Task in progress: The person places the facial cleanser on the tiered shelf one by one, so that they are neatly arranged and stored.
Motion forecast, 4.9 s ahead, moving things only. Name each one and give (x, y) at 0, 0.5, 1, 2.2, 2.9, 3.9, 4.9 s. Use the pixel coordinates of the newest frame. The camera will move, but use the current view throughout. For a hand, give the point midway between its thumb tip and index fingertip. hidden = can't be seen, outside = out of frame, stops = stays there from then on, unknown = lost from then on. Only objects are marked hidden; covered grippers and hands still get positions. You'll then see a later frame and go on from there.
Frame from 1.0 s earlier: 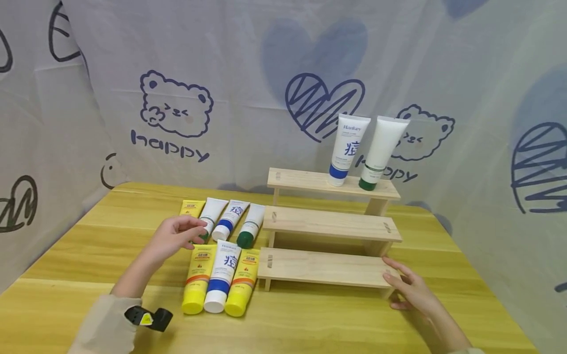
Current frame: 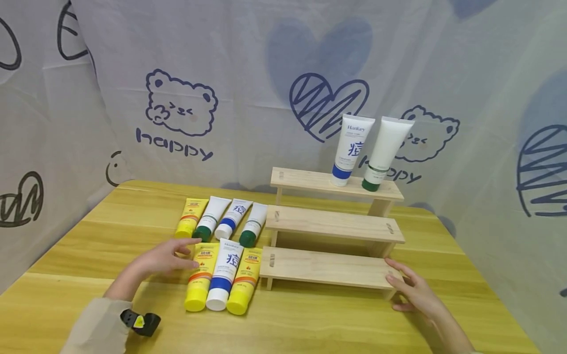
yellow cleanser tube: (201, 275) (201, 275) (201, 276) (199, 275) (197, 270) (203, 246) (237, 220)
left hand: (204, 249) (209, 251) (209, 255) (214, 256) (212, 255) (216, 232) (245, 211)

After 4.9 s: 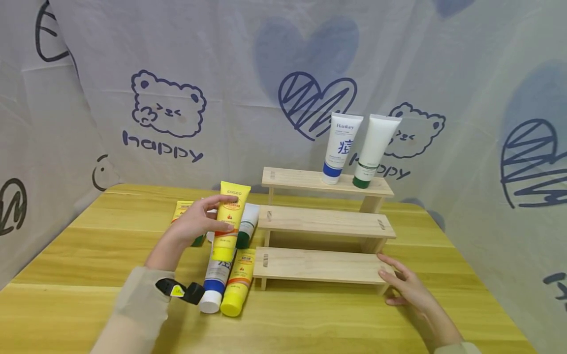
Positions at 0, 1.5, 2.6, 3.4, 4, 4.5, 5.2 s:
yellow cleanser tube: (229, 221) (281, 157) (301, 145) stops
left hand: (237, 212) (285, 150) (303, 146) (304, 152) (290, 151) (279, 165) (262, 195)

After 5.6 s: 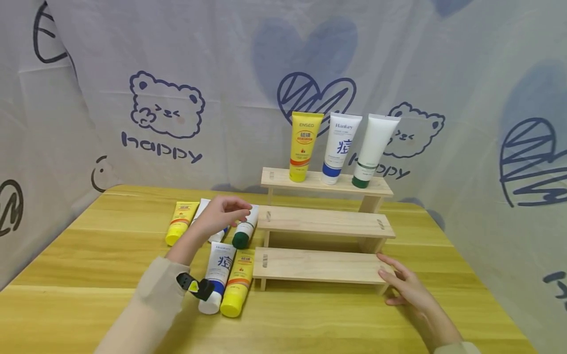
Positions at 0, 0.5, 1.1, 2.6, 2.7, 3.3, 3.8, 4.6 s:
white and blue cleanser tube: (217, 276) (217, 276) (217, 276) (216, 279) (215, 279) (210, 274) (205, 274) (212, 259)
left hand: (251, 208) (234, 222) (219, 241) (228, 256) (228, 257) (223, 256) (218, 253) (223, 237)

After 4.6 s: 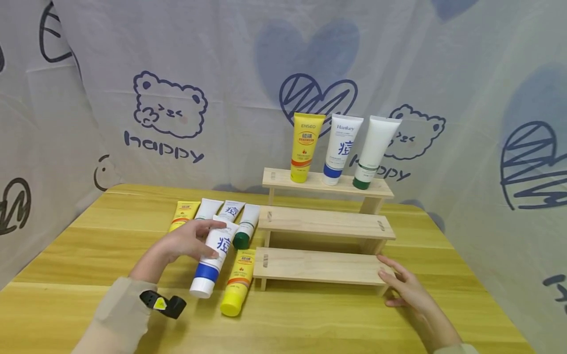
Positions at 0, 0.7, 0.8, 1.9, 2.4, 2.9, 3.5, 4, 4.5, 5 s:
white and blue cleanser tube: (214, 257) (233, 245) (236, 242) (297, 225) (319, 215) (339, 202) (360, 194) (365, 195) (368, 197) (373, 195)
left hand: (224, 236) (241, 225) (243, 223) (297, 207) (318, 199) (336, 191) (355, 196) (356, 199) (355, 201) (358, 205)

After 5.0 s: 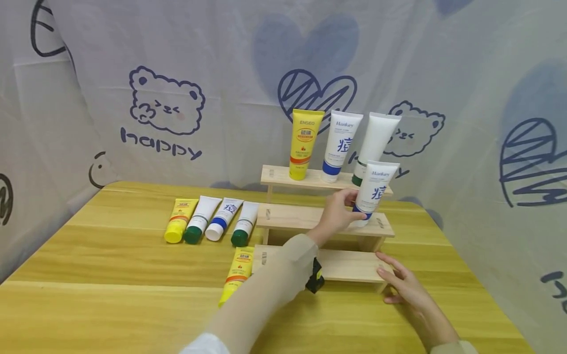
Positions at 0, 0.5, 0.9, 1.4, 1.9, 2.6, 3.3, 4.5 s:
left hand: (357, 203) (359, 204) (353, 203) (345, 203) (334, 215) (309, 222) (274, 227) (239, 248)

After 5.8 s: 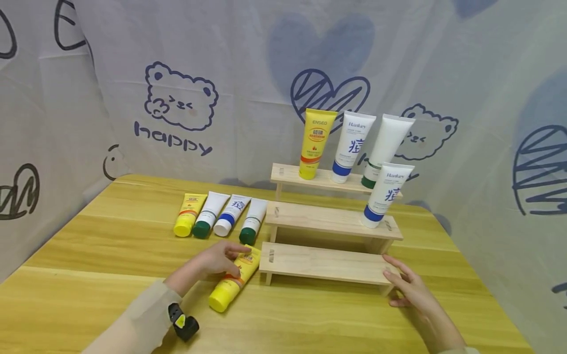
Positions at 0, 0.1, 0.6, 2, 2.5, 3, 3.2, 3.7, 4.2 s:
yellow cleanser tube: (236, 278) (234, 278) (228, 278) (234, 246) (249, 231) (275, 217) (284, 215) (307, 207) (330, 193)
left hand: (246, 260) (245, 262) (243, 269) (243, 235) (256, 220) (279, 209) (287, 206) (309, 198) (331, 186)

